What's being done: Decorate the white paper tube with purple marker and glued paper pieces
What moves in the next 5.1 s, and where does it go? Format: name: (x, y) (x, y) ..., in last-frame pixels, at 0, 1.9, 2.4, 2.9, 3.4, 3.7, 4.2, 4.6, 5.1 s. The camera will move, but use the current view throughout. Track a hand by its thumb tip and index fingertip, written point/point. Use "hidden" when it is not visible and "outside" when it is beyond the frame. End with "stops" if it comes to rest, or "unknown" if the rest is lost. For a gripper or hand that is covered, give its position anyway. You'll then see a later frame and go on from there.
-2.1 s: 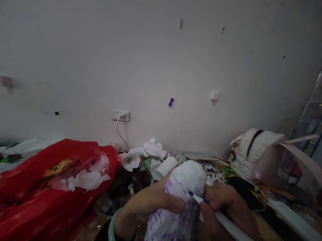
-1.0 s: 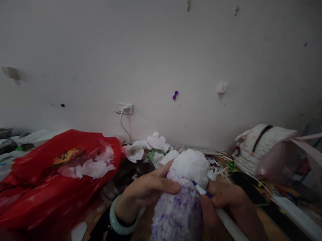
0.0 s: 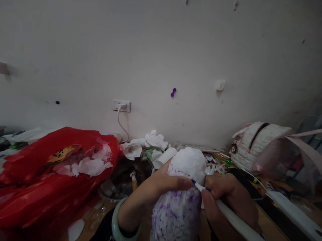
white paper tube with purple markings: (180, 197) (188, 199) (188, 194) (188, 195) (188, 196) (190, 193) (194, 192) (192, 190) (191, 189)
purple marker with white barrel: (229, 214) (278, 224) (262, 213) (254, 213) (265, 221) (267, 215) (242, 230) (240, 223) (244, 220)
left hand: (192, 185)/(198, 160) (187, 180)/(205, 195) (190, 164)/(196, 154) (195, 170)/(195, 155) (186, 164)/(200, 164) (190, 171)/(198, 159) (209, 193)/(189, 159) (207, 191)/(192, 163) (207, 191)/(191, 162)
right hand: (203, 187)/(211, 202) (231, 186)/(251, 210) (215, 178)/(231, 196) (215, 176)/(223, 195) (219, 181)/(234, 203) (218, 178)/(233, 196) (219, 190)/(235, 217) (215, 186)/(221, 202) (218, 180)/(224, 200)

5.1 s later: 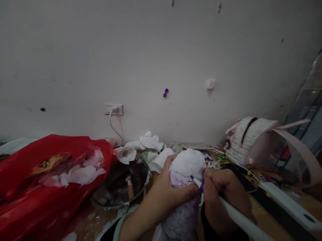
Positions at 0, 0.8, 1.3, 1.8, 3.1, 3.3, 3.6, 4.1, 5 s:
white paper tube with purple markings: (184, 187) (183, 188) (183, 192) (183, 197) (181, 198) (180, 197) (182, 195) stops
purple marker with white barrel: (232, 213) (259, 206) (253, 206) (262, 207) (261, 209) (261, 210) (278, 205) (257, 206) (254, 212)
left hand: (199, 188)/(184, 160) (199, 194)/(186, 158) (198, 191)/(188, 157) (194, 188)/(193, 158) (188, 186)/(201, 166) (184, 183)/(197, 166) (180, 176)/(199, 165) unknown
right hand: (208, 176)/(214, 195) (209, 175)/(230, 197) (209, 172)/(222, 192) (212, 176)/(233, 197) (216, 176)/(234, 198) (215, 180)/(239, 199) (231, 180)/(248, 195) (216, 171)/(231, 191) (211, 174)/(231, 197)

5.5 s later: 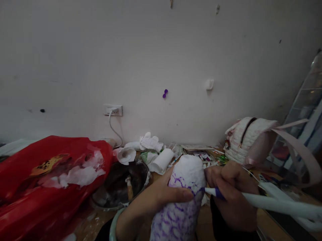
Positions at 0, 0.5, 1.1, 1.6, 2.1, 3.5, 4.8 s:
white paper tube with purple markings: (181, 202) (184, 195) (181, 191) (181, 195) (179, 195) (181, 197) (181, 190)
purple marker with white barrel: (258, 202) (262, 195) (253, 198) (256, 202) (259, 199) (255, 193) (250, 201)
left hand: (195, 196)/(199, 166) (189, 178)/(194, 163) (198, 193)/(190, 159) (196, 194)/(191, 161) (184, 177)/(187, 160) (193, 185)/(190, 162) (198, 188)/(182, 156)
right hand: (212, 175)/(234, 193) (214, 170)/(232, 185) (206, 167)/(222, 189) (208, 169)/(225, 190) (214, 168)/(234, 189) (208, 167)/(226, 186) (207, 167)/(222, 189)

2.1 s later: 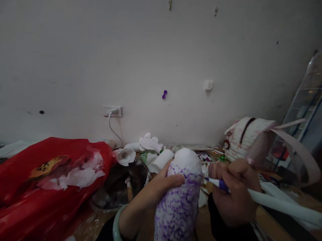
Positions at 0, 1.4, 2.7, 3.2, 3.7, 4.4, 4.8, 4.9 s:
white paper tube with purple markings: (180, 195) (181, 197) (182, 191) (183, 193) (182, 196) (185, 199) stops
purple marker with white barrel: (259, 198) (255, 192) (250, 200) (258, 194) (255, 191) (260, 193) (263, 199) (266, 197)
left hand: (185, 177)/(187, 161) (193, 185)/(190, 162) (198, 188)/(182, 157) (197, 189)/(179, 155) (194, 188)/(175, 155) (197, 192)/(175, 154) (196, 186)/(177, 156) (195, 185)/(177, 156)
right hand: (215, 168)/(234, 189) (208, 167)/(226, 186) (207, 167)/(222, 188) (210, 170)/(229, 187) (209, 168)/(225, 183) (211, 169)/(228, 183) (212, 172)/(230, 188) (213, 173)/(231, 188)

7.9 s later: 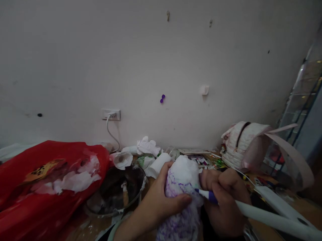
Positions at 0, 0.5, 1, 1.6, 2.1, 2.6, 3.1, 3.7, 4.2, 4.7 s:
white paper tube with purple markings: (181, 195) (184, 198) (179, 195) (177, 203) (178, 201) (179, 205) (181, 204) (178, 205) stops
purple marker with white barrel: (251, 212) (251, 203) (241, 206) (249, 210) (248, 210) (252, 210) (250, 208) (253, 203) (252, 199) (251, 198)
left hand: (190, 197)/(181, 166) (185, 187)/(187, 167) (192, 197)/(180, 162) (187, 195)/(178, 163) (189, 211)/(180, 165) (185, 198)/(185, 168) (185, 188)/(176, 158) (184, 191)/(178, 161) (181, 192)/(185, 170) (178, 182)/(184, 165)
right hand: (209, 179)/(227, 197) (211, 174)/(225, 191) (198, 174)/(211, 194) (200, 179)/(220, 198) (205, 177)/(222, 196) (205, 179)/(223, 196) (200, 174)/(216, 194) (205, 173)/(218, 190) (209, 173)/(222, 188) (211, 175)/(225, 189)

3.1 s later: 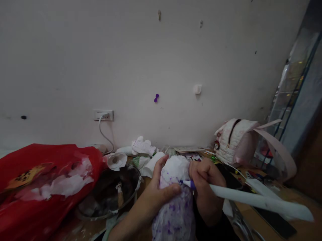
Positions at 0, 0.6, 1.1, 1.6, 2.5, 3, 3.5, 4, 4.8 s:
purple marker with white barrel: (236, 195) (239, 191) (238, 187) (237, 187) (238, 193) (244, 194) (240, 201) (245, 190) (239, 195)
left hand: (177, 182)/(170, 155) (177, 185)/(172, 158) (174, 186)/(178, 166) (171, 177)/(177, 161) (184, 189)/(184, 162) (178, 184)/(187, 169) unknown
right hand: (191, 168)/(206, 185) (196, 167)/(209, 182) (200, 166)/(212, 179) (201, 168)/(214, 180) (195, 167)/(211, 183) (202, 174)/(218, 187) (201, 169)/(213, 186) (199, 166)/(211, 180) (199, 166)/(211, 183)

